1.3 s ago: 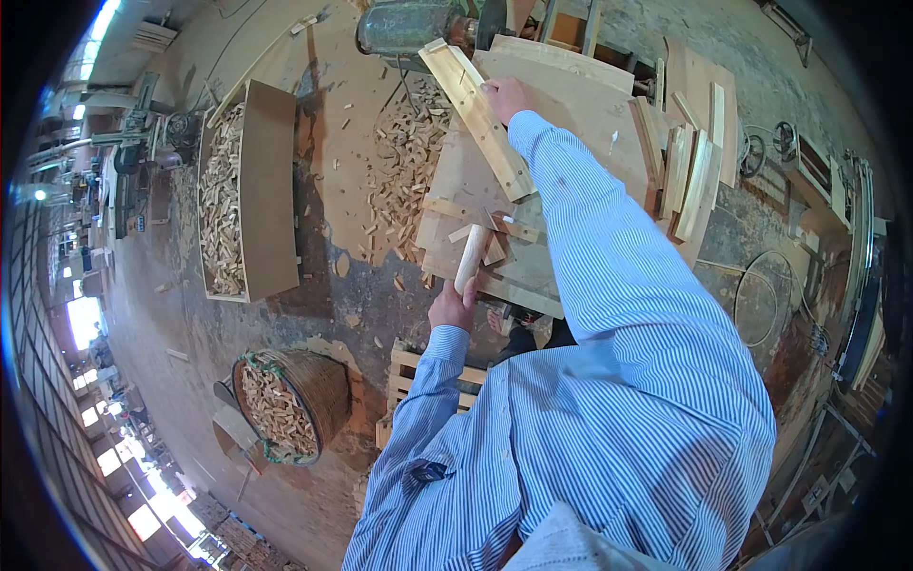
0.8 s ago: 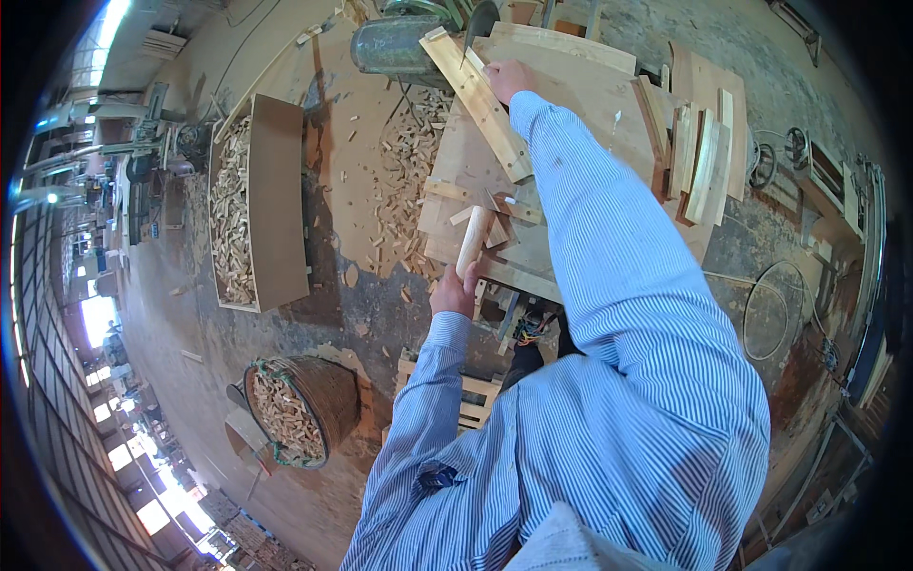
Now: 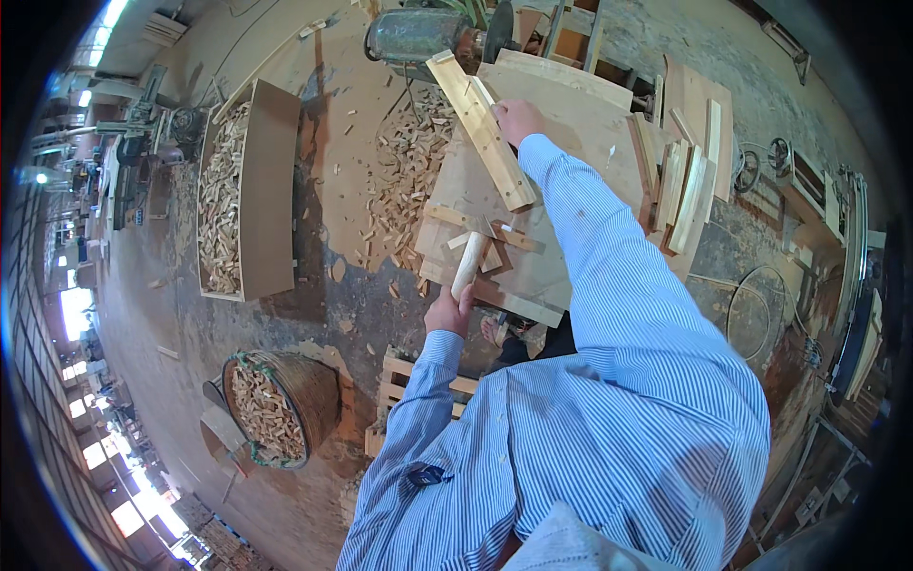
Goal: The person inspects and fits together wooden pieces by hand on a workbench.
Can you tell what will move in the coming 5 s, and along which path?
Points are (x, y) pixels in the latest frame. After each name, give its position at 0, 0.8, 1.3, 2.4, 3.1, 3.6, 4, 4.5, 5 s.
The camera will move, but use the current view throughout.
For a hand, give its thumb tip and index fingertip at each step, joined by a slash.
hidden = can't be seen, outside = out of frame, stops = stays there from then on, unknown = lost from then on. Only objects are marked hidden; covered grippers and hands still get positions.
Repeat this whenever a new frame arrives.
sliding plywood saw table with handle and angled fence: (549, 193) (547, 172) (551, 161) (551, 213) (561, 213) (569, 218) (568, 215) (557, 214) (550, 201)
short pale wood strip: (484, 94) (478, 61) (500, 66) (435, 376) hidden hidden hidden hidden hidden
short brown wood strip: hidden hidden hidden hidden hidden hidden (630, 207) (559, 163) (483, 109)
long brown wood slat: (643, 151) (643, 151) (643, 151) (643, 151) (633, 156) (630, 159) (615, 173) stops
left hand: (470, 286)/(453, 296) (477, 269)/(458, 279) (482, 250)/(463, 263) (417, 373)/(431, 369) (392, 295)/(402, 297) (435, 304)/(435, 304) (441, 305)/(439, 304) (457, 304)/(443, 310) (463, 302)/(447, 314)
right hand: (495, 108)/(496, 110) (485, 72)/(492, 76) (495, 73)/(506, 78) (463, 302)/(464, 286) (638, 215)/(651, 206) (623, 199)/(649, 177) (620, 237)/(633, 229) (570, 178)/(578, 176) (485, 129)/(496, 125)

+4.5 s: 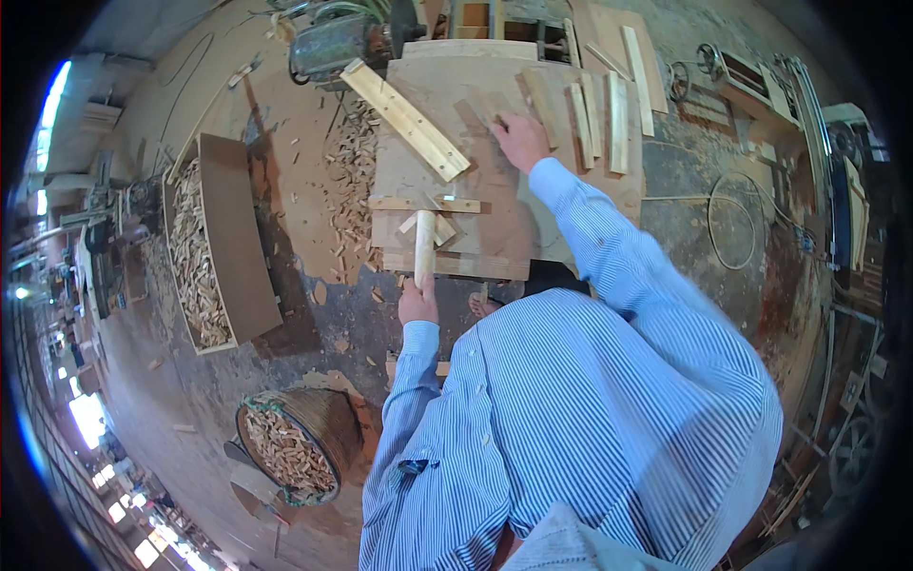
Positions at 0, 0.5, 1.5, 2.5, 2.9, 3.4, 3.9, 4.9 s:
sliding plywood saw table with handle and angled fence: (496, 160) (486, 150) (491, 100) (482, 142) (484, 112) (487, 107) (480, 143) (478, 137)
short brown wood strip: (484, 113) (403, 89) (412, 47) (387, 69) (390, 48) (413, 43) (406, 79) (384, 61)
left hand: (428, 275)/(419, 286) (433, 270)/(423, 289) (431, 217)/(421, 235) (434, 265)/(422, 280) (433, 236)/(421, 255) (433, 224)/(420, 245) (434, 263)/(420, 276) (436, 261)/(424, 279)
right hand: (497, 123)/(505, 120) (409, 106)/(420, 101) (417, 58)/(426, 55) (399, 77)/(400, 78) (401, 56)/(402, 56) (418, 42)/(425, 44) (414, 84)/(420, 86) (389, 63)/(395, 63)

